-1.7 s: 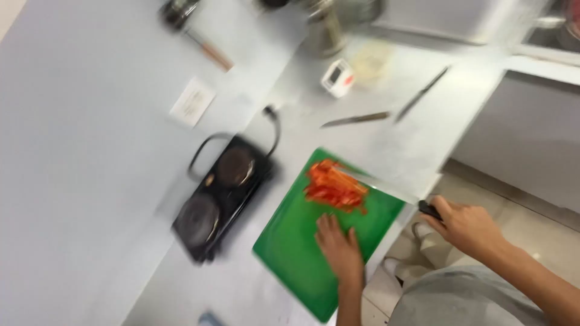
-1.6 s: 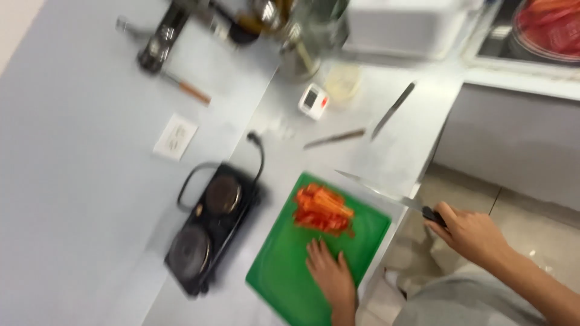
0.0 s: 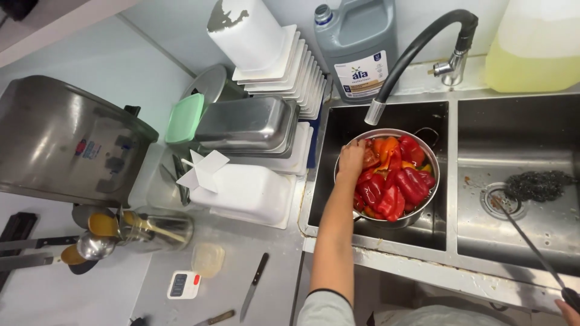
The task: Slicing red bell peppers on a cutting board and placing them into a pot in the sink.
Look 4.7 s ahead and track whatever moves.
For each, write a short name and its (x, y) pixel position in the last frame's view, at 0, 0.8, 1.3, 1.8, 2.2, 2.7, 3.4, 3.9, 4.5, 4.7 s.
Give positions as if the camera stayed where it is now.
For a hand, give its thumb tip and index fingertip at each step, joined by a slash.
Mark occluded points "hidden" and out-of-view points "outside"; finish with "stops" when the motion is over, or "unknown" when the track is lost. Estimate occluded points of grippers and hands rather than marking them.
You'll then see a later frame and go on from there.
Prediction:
large black-handled chef's knife: (538, 256) (522, 258) (521, 251) (544, 297) (512, 317) (353, 305) outside outside outside outside
red bell pepper piece: (368, 156) (390, 146) (368, 139) (366, 160) (363, 235) outside outside outside outside outside
left hand: (359, 148)/(361, 141) (377, 150)/(385, 137) (359, 139)/(361, 127) (365, 164)/(364, 160) (360, 240)/(353, 230) outside outside outside outside outside
right hand: (545, 291)/(560, 286) (530, 297)/(546, 302) (533, 294)/(550, 300) (541, 316)/(557, 324) outside outside outside outside outside outside

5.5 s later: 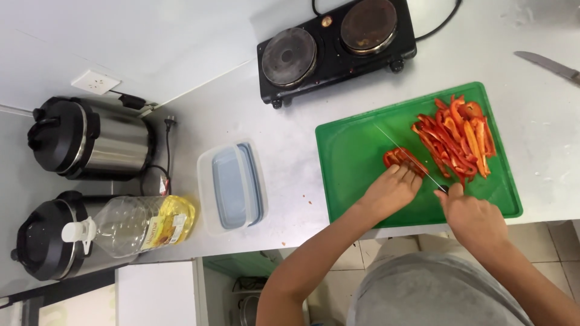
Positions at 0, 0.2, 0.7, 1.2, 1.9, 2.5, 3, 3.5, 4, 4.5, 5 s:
large black-handled chef's knife: (417, 163) (414, 160) (420, 164) (407, 162) (420, 164) (402, 156) (428, 168) (420, 168) (416, 161) (419, 165) (416, 160)
right hand: (437, 198)/(459, 204) (432, 191)/(456, 200) (442, 194)/(465, 200) (426, 192)/(449, 197) (445, 195)/(465, 199) (425, 187)/(448, 191) (452, 203)/(475, 208) (442, 200)/(466, 202) (437, 191)/(461, 198) (441, 197)/(466, 200) (437, 188)/(460, 196)

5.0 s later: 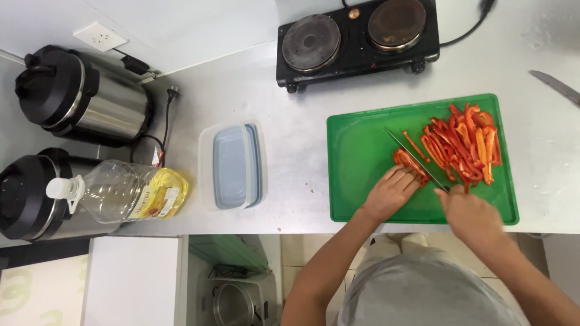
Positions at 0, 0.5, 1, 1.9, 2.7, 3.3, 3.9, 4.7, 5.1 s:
large black-handled chef's knife: (420, 165) (426, 162) (406, 160) (430, 172) (420, 167) (408, 150) (412, 162) (420, 170) (424, 173)
right hand: (438, 193)/(459, 204) (441, 194)/(464, 202) (421, 188)/(442, 194) (448, 200)/(470, 208) (434, 196)/(458, 205) (425, 177)/(446, 186) (428, 195)/(450, 202) (441, 206)/(463, 211) (441, 208)/(465, 214)

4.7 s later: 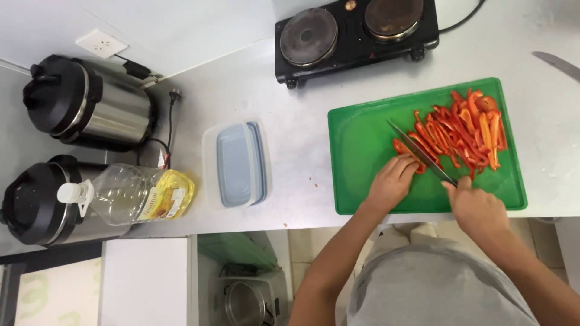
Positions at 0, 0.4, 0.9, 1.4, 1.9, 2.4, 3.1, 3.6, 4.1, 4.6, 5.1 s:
large black-handled chef's knife: (424, 156) (428, 158) (418, 157) (435, 166) (405, 151) (419, 164) (421, 159) (413, 163) (435, 180) (435, 165) (507, 183)
red bell pepper piece: (408, 153) (411, 151) (411, 152) (408, 154) (410, 155) (409, 155) (410, 158) (411, 163) (414, 166) (413, 167) hidden
right hand: (447, 191)/(469, 196) (446, 193)/(472, 198) (434, 186)/(457, 191) (457, 203)/(480, 207) (425, 179)/(447, 187) (435, 194)/(457, 198) (437, 189)/(461, 194) (432, 193)/(453, 193) (454, 212)/(480, 216) (449, 196)/(472, 201) (523, 235)/(546, 243)

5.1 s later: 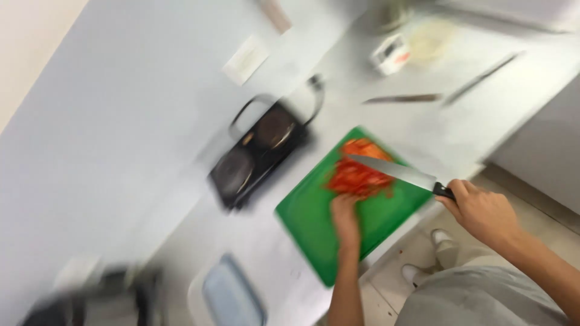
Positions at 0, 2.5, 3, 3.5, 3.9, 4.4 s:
large black-handled chef's knife: (403, 174) hidden hidden hidden (503, 92) (427, 152)
red bell pepper piece: hidden outside outside outside (358, 153) (360, 164)
left hand: (350, 205)/(354, 198) outside outside outside (359, 151)/(348, 157) (359, 173)/(340, 174)

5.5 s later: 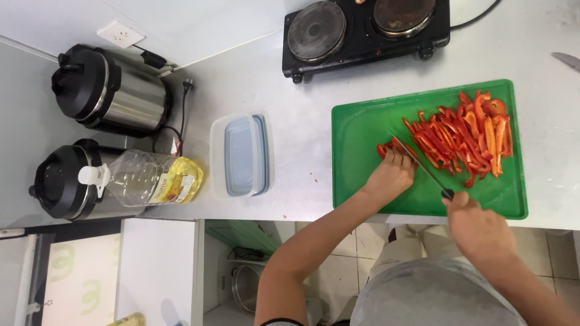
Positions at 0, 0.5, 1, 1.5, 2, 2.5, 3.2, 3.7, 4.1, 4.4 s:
large black-handled chef's knife: (422, 167) (425, 168) (424, 167) (422, 163) (425, 171) (423, 167) (405, 158) (419, 168) (415, 165) (439, 177)
red bell pepper piece: (395, 150) (395, 148) (396, 152) (395, 154) (398, 160) (396, 158) (396, 160) (398, 160) stops
left hand: (401, 172)/(401, 161) (402, 174)/(403, 160) (403, 174)/(402, 162) (398, 176)/(404, 159) (398, 179)/(406, 166) (396, 179)/(406, 163) (397, 180)/(408, 164) stops
right hand: (445, 204)/(466, 210) (450, 209)/(475, 216) (437, 196)/(457, 203) (447, 201)/(472, 204) (445, 200)/(468, 206) (449, 206)/(474, 210) (428, 187)/(450, 190) (445, 201)/(472, 204) (438, 197)/(461, 201) (459, 207)/(483, 209)

